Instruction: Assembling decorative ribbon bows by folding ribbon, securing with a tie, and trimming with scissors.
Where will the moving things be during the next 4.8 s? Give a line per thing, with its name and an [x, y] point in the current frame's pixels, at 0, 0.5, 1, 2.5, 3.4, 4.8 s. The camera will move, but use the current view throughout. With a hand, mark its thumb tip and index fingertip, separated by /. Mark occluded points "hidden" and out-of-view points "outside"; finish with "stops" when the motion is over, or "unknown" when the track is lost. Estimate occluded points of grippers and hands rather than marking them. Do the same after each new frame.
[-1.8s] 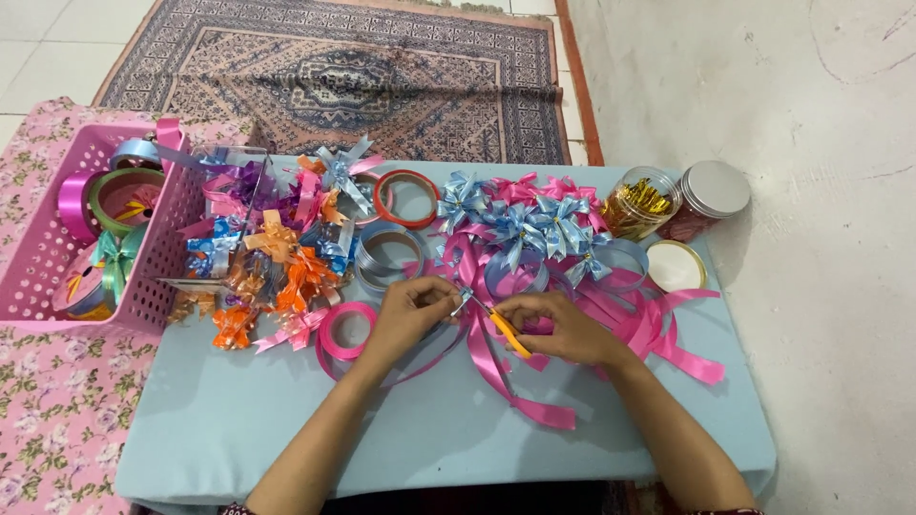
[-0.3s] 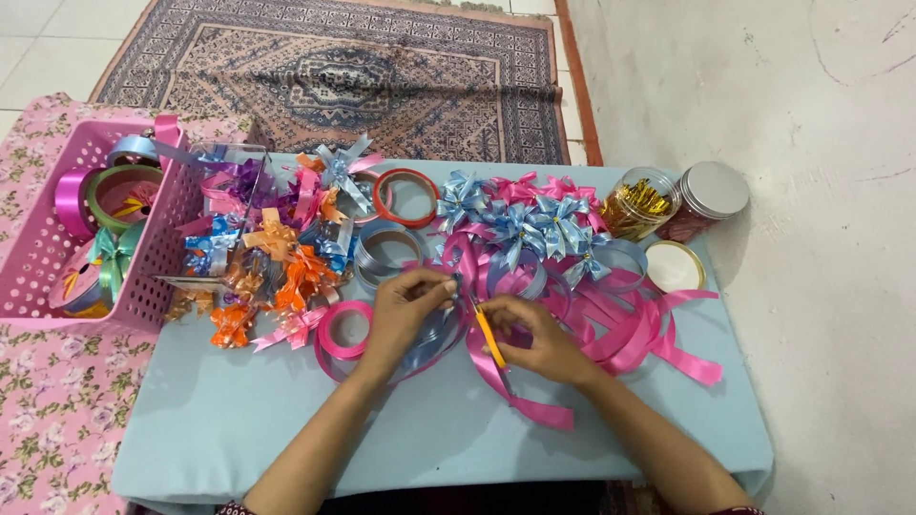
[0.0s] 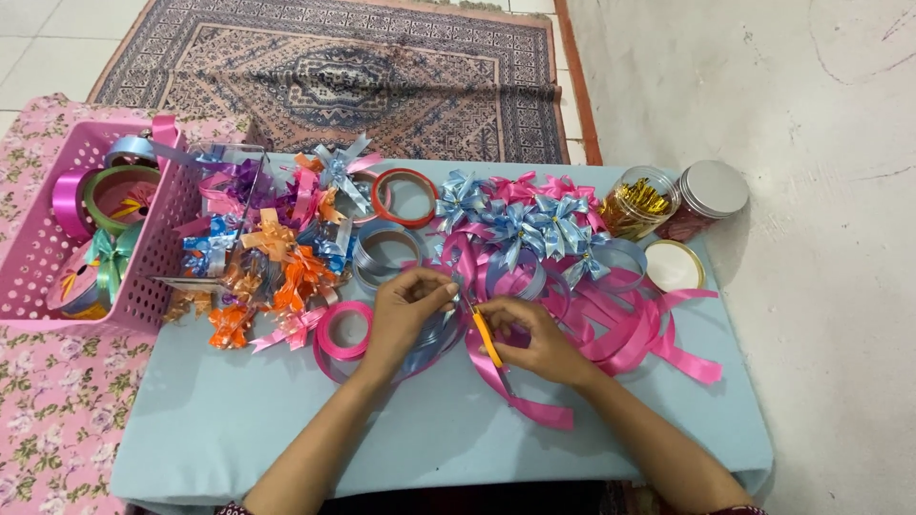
orange-handled scissors: [484, 330] [483, 329] [484, 331] [448, 388] stops
light blue satin ribbon strip: [442, 316] [442, 316] [442, 317] [454, 315] [448, 285] [477, 271]
left hand: [457, 291]/[451, 280] [457, 291]/[454, 284] [457, 291]/[453, 286] [448, 286]/[444, 273] [446, 283]/[427, 278] [458, 292]/[465, 286]
right hand: [483, 350]/[478, 311] [486, 349]/[480, 313] [486, 350]/[478, 318] [477, 396]/[443, 377] [452, 304]/[453, 274] [497, 292]/[507, 283]

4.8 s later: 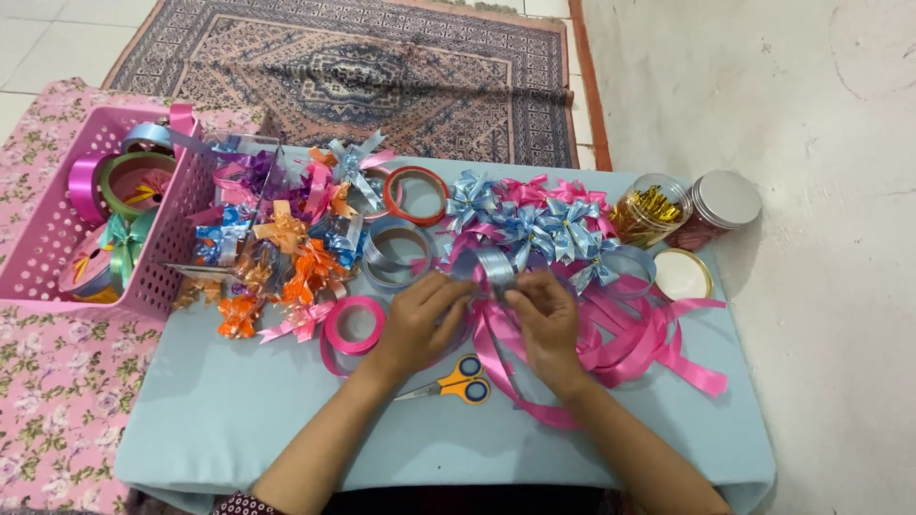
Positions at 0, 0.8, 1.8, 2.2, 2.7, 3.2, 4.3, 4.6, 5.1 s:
light blue satin ribbon strip: [487, 272] [478, 276] [483, 276] [484, 275] [480, 282] [483, 283] [470, 280] stops
left hand: [468, 292]/[475, 287] [472, 299]/[471, 278] [469, 298]/[458, 297] [485, 315]/[479, 282] [468, 290]/[472, 291] [470, 291]/[473, 290] [469, 300]/[464, 291] [471, 302]/[466, 290] [482, 311]/[478, 291]
right hand: [506, 294]/[516, 284] [484, 308]/[497, 303] [497, 299]/[503, 296] [492, 300]/[500, 296] [483, 312]/[492, 301] [496, 296]/[508, 292] [485, 307]/[503, 257] [486, 305]/[502, 257] [493, 300]/[500, 264]

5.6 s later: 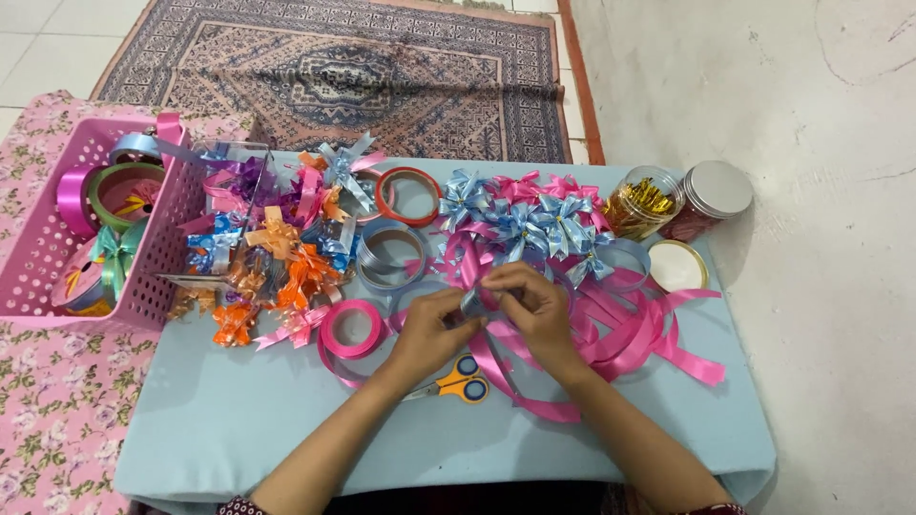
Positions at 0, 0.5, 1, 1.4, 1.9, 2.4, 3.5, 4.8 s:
left hand: [482, 325]/[483, 319] [476, 315]/[472, 311] [481, 318]/[478, 308] [476, 308]/[474, 303] [474, 311]/[479, 308] [467, 316]/[478, 304] [470, 301]/[467, 297] [474, 318]/[476, 314]
right hand: [494, 296]/[485, 288] [487, 302]/[473, 295] [480, 307]/[479, 300] [520, 279]/[483, 273] [495, 293]/[485, 280] [492, 326]/[487, 317] [480, 314]/[481, 264] [491, 298]/[483, 292]

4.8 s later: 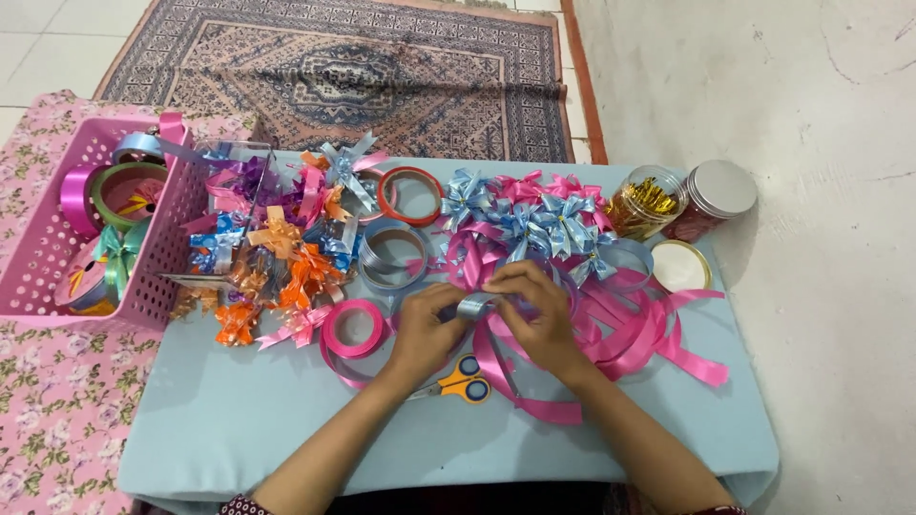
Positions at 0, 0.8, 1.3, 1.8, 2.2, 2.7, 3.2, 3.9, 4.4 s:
left hand: [475, 317]/[476, 313] [474, 315]/[481, 310] [469, 319]/[477, 309] [474, 314]/[477, 310] [473, 314]/[480, 309] [475, 311]/[475, 301] [484, 317]/[482, 286] [493, 329]/[487, 283] [477, 295]/[477, 275]
right hand: [492, 297]/[483, 291] [488, 297]/[503, 291] [503, 294]/[498, 303] [496, 299]/[493, 298] [480, 306]/[484, 298] [481, 299]/[487, 292] [486, 298]/[492, 290] [489, 293]/[497, 281] [487, 299]/[490, 269]

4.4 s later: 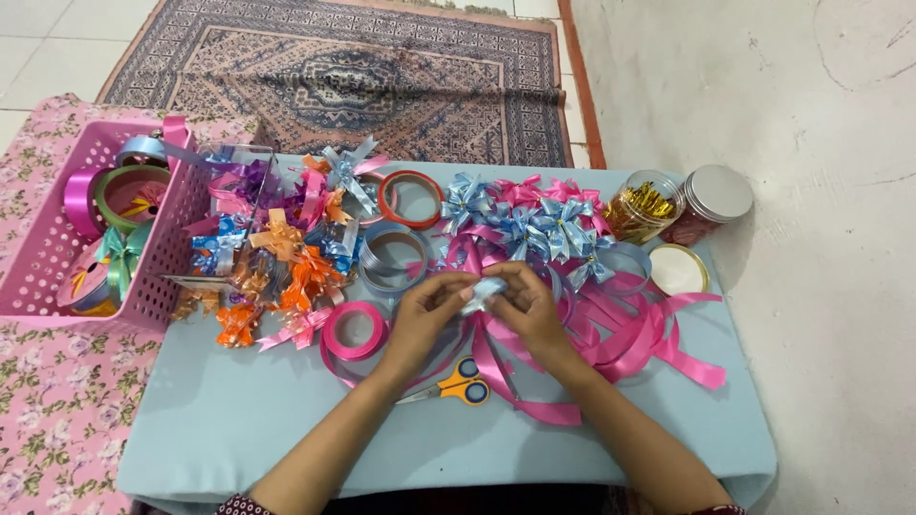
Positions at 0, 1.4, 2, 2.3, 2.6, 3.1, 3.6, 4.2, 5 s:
light blue satin ribbon strip: [484, 295] [469, 291] [477, 288] [466, 285] [466, 287] [475, 305] [470, 290] [478, 295] [464, 307]
left hand: [475, 296]/[475, 277] [460, 294]/[452, 286] [483, 311]/[466, 290] [466, 298]/[458, 290] [473, 302]/[468, 291] [477, 314]/[472, 302] [473, 308]/[467, 290] [485, 321]/[475, 315] [476, 320]/[472, 302]
right hand: [485, 300]/[487, 271] [488, 301]/[488, 291] [492, 298]/[500, 292] [480, 305]/[487, 280] [483, 315]/[489, 272] [480, 307]/[481, 276] [483, 302]/[487, 279] [492, 291]/[493, 251] [494, 300]/[472, 304]

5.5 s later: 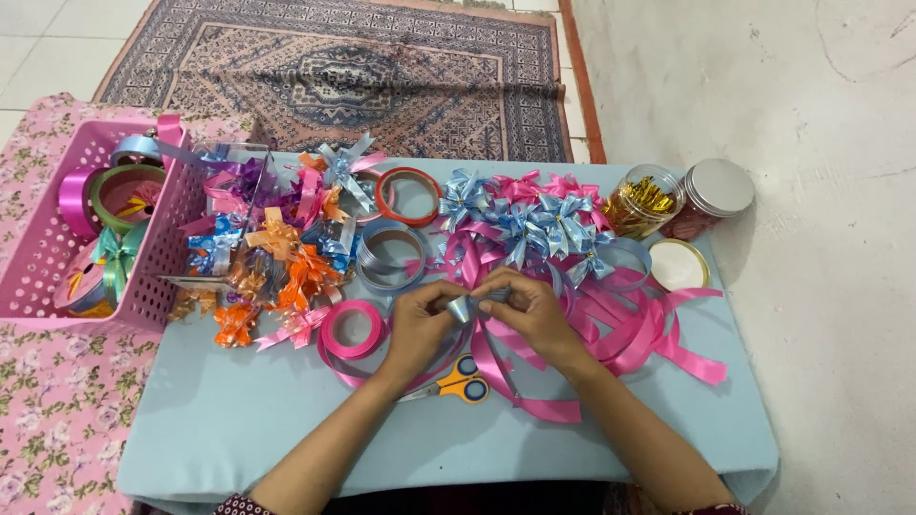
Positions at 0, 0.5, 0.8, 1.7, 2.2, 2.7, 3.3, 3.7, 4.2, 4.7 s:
light blue satin ribbon strip: [468, 305] [479, 307] [478, 306] [483, 316] [485, 320] [474, 293] stops
left hand: [468, 313]/[469, 296] [461, 313]/[473, 295] [472, 313]/[474, 302] [470, 316]/[474, 304] [472, 322]/[478, 313] [463, 293]/[457, 281] stops
right hand: [479, 310]/[472, 295] [488, 311]/[485, 270] [481, 317]/[473, 286] [489, 307]/[489, 303] [489, 314]/[491, 306] [471, 325]/[483, 262] [474, 325]/[481, 268] [476, 325]/[479, 269] [489, 291]/[488, 260] [654, 191]/[663, 189]

